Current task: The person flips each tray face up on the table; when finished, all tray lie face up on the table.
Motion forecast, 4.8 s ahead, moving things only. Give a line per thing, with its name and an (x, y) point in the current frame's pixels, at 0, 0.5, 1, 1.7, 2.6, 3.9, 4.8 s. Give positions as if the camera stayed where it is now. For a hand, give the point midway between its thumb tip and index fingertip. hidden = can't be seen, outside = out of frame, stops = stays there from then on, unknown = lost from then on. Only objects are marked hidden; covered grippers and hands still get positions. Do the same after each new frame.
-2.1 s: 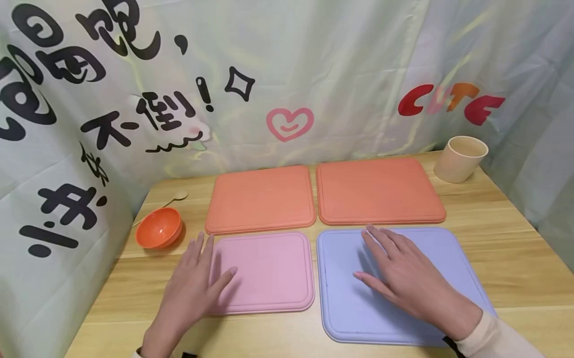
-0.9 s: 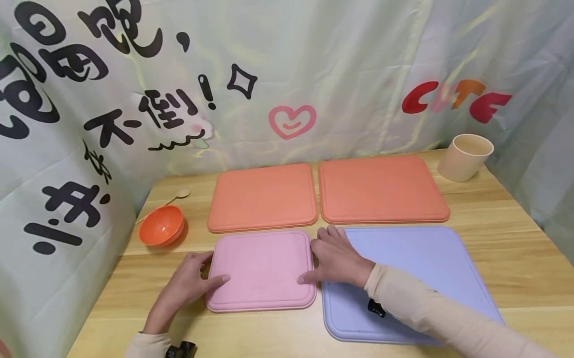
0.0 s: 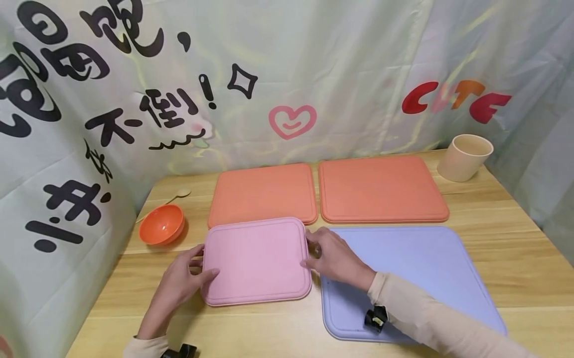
small pink tray: (257, 261) (251, 250) (246, 246) (241, 249) (250, 261) (255, 269) (255, 269)
left hand: (216, 260) (202, 251) (191, 245) (173, 250) (196, 267) (213, 225) (224, 204)
right hand: (307, 253) (307, 239) (304, 243) (304, 259) (309, 262) (316, 213) (304, 191)

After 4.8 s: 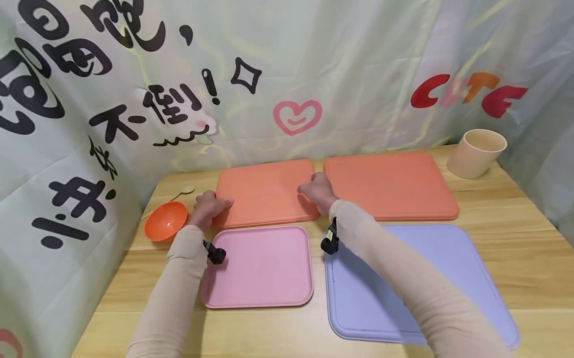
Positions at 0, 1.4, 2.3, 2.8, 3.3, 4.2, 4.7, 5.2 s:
smaller orange tray: (266, 193) (259, 170) (253, 172) (257, 183) (262, 191) stops
left hand: (228, 201) (216, 177) (201, 184) (199, 190) (209, 199) (229, 186) (290, 178) unknown
right hand: (309, 188) (314, 158) (303, 160) (315, 174) (316, 193) (316, 190) (362, 166) (413, 165)

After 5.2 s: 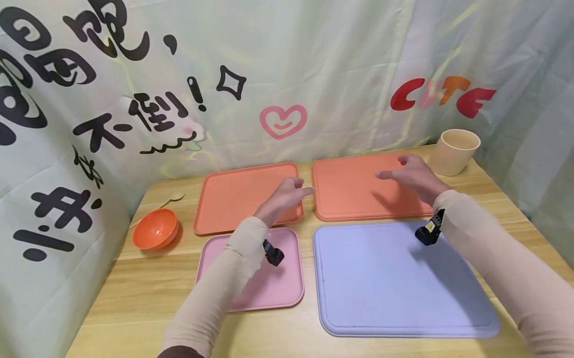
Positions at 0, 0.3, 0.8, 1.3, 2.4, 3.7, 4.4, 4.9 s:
larger orange tray: (373, 187) (373, 187) (372, 186) (370, 186) (363, 157) (366, 173) (368, 184) (367, 185)
right hand: (395, 165) (413, 172) (421, 172) (425, 163) (430, 130) (439, 152) (426, 180) (422, 187)

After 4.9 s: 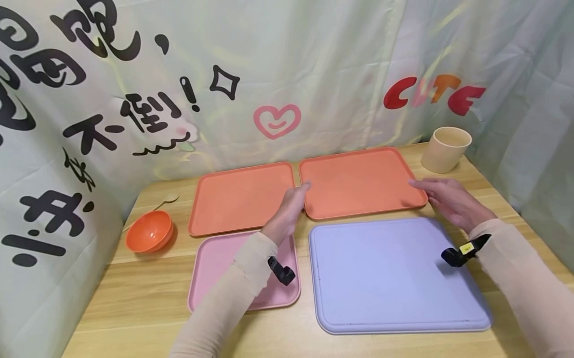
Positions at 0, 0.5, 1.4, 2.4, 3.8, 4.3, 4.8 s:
large lavender tray: (395, 274) (395, 274) (396, 273) (387, 243) (403, 235) (429, 257) (410, 266)
left hand: (312, 184) (317, 217) (326, 236) (308, 210) (315, 227) (323, 263) (331, 304)
right hand: (415, 185) (442, 199) (453, 226) (470, 200) unknown

